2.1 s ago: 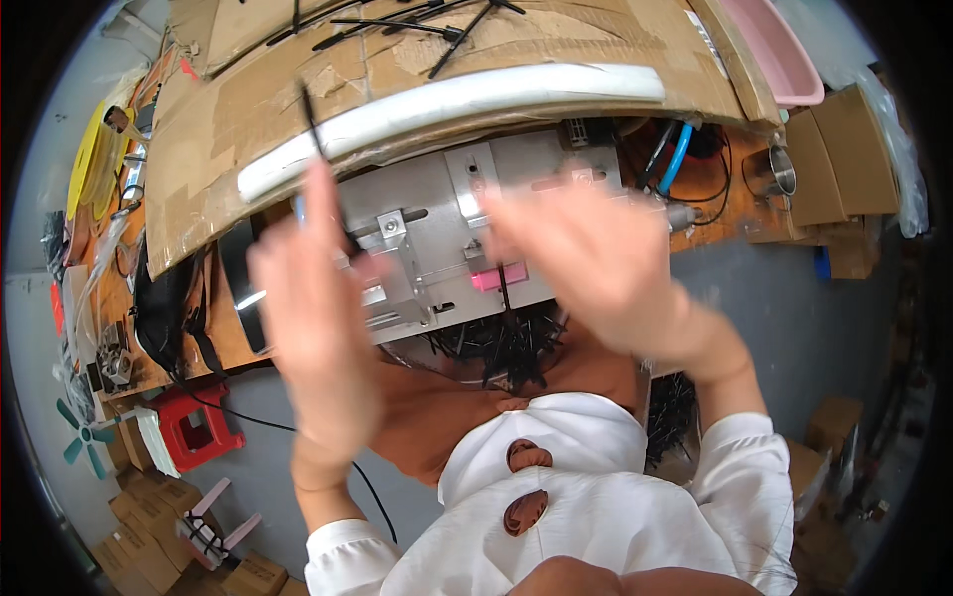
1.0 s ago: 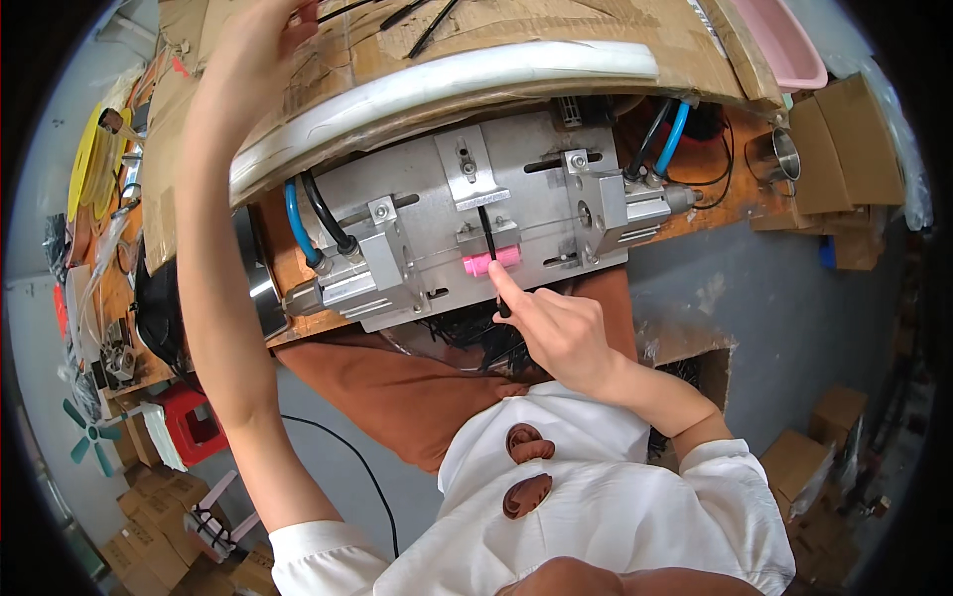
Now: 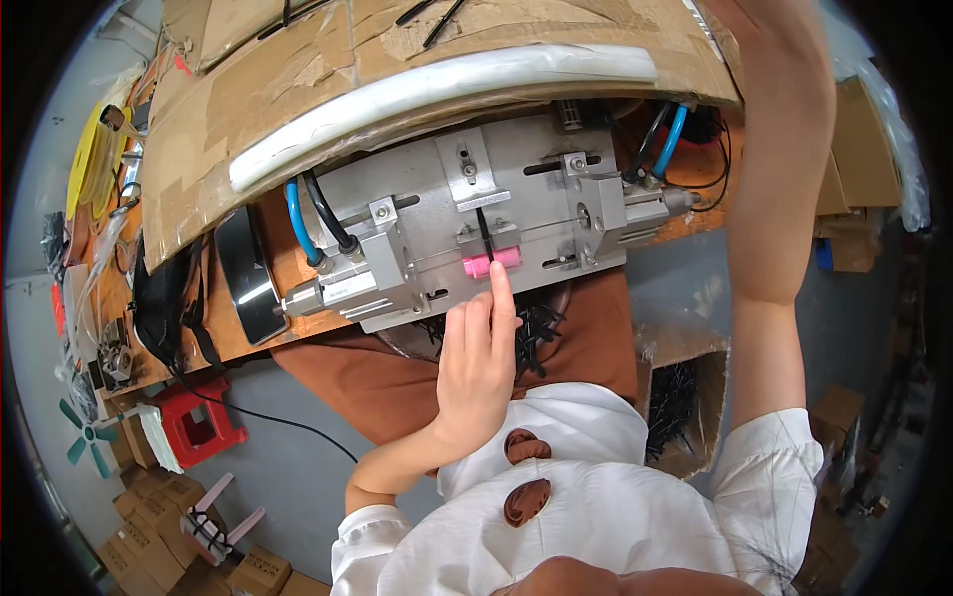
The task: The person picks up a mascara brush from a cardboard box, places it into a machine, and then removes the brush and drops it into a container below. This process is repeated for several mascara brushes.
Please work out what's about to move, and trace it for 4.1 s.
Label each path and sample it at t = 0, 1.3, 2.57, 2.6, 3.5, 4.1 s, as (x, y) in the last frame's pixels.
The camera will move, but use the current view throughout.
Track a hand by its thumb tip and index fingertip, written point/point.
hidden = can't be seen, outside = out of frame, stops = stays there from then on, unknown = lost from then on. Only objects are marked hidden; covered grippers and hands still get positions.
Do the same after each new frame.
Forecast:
black mascara brush: (445, 21) (450, 14) (491, 264) (491, 264) hidden hidden
black mascara brush: hidden hidden (317, 27) (317, 29) (501, 257) hidden
black mascara brush: (418, 9) (418, 9) (418, 9) (418, 9) (576, 294) (491, 262)
black mascara brush: hidden hidden hidden hidden (231, 152) (254, 200)
left hand: (500, 323)/(500, 266) (444, 281)/(410, 190) (305, 26)/(307, 25) (305, 44)/(304, 37) (327, 268)/(311, 212) (309, 273)/(280, 201)

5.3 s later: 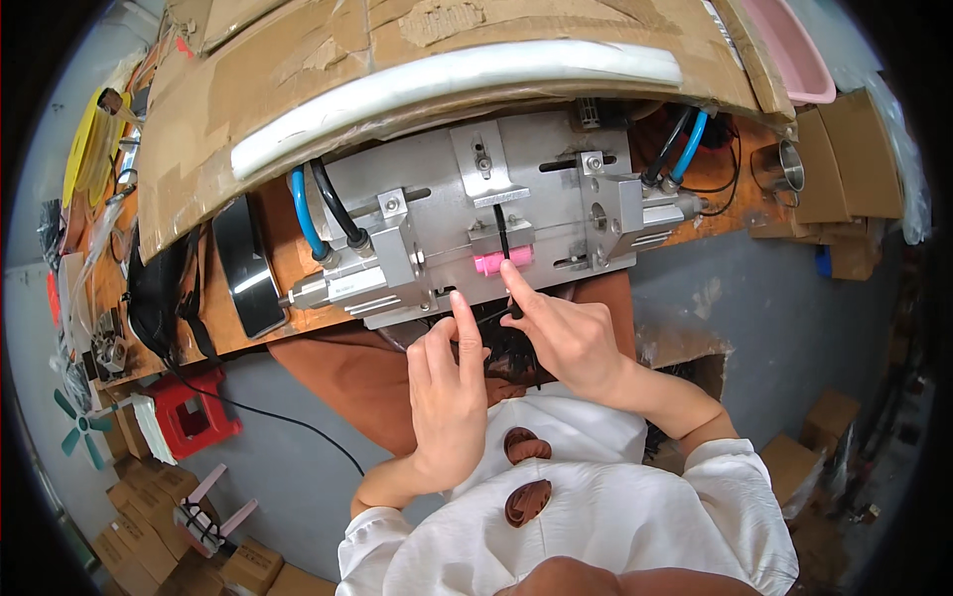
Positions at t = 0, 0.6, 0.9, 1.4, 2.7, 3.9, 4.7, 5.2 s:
black mascara brush: hidden hidden hidden hidden hidden outside (313, 144) (505, 253)
left hand: (472, 355)/(461, 294) (376, 287)/(367, 278) (387, 304)/(381, 295) (308, 220)/(339, 176) outside outside (332, 215)/(322, 154) (500, 319)/(507, 252)
right hand: (509, 322)/(508, 258) (483, 337)/(490, 283) (443, 317)/(440, 282) (575, 291)/(552, 260) (509, 40)/(494, 8) outside outside (793, 63)/(735, 19)

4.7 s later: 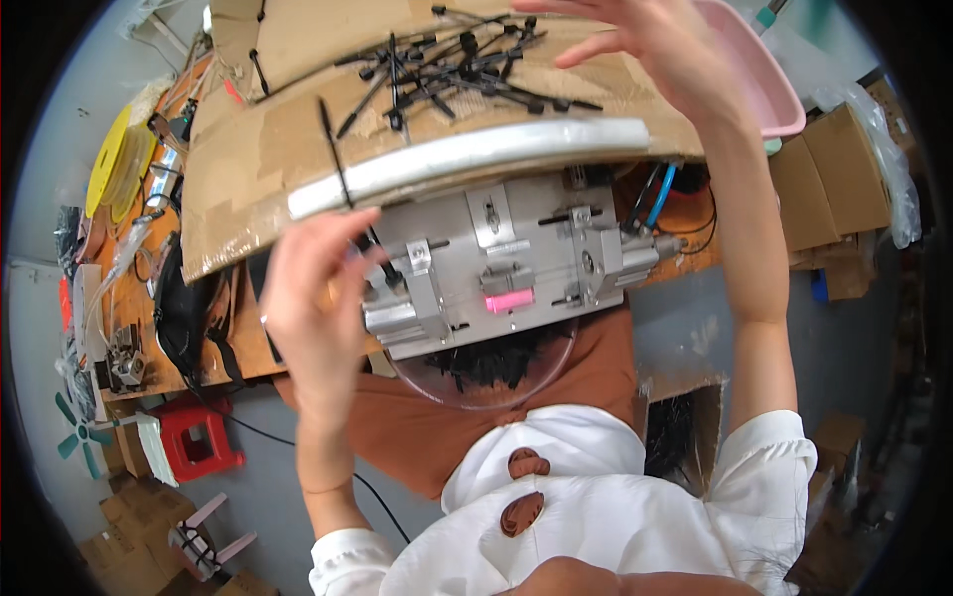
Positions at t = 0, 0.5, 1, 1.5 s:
black mascara brush: (353, 201) (506, 295) (512, 316) hidden
black mascara brush: hidden (683, 80) (529, 298) (508, 298)
left hand: (364, 260)/(360, 210) (503, 354)/(508, 294) (494, 377)/(486, 313) (440, 340)/(417, 268)
right hand: outside (727, 114)/(683, 83) (538, 352)/(532, 297) (522, 353)/(505, 297)

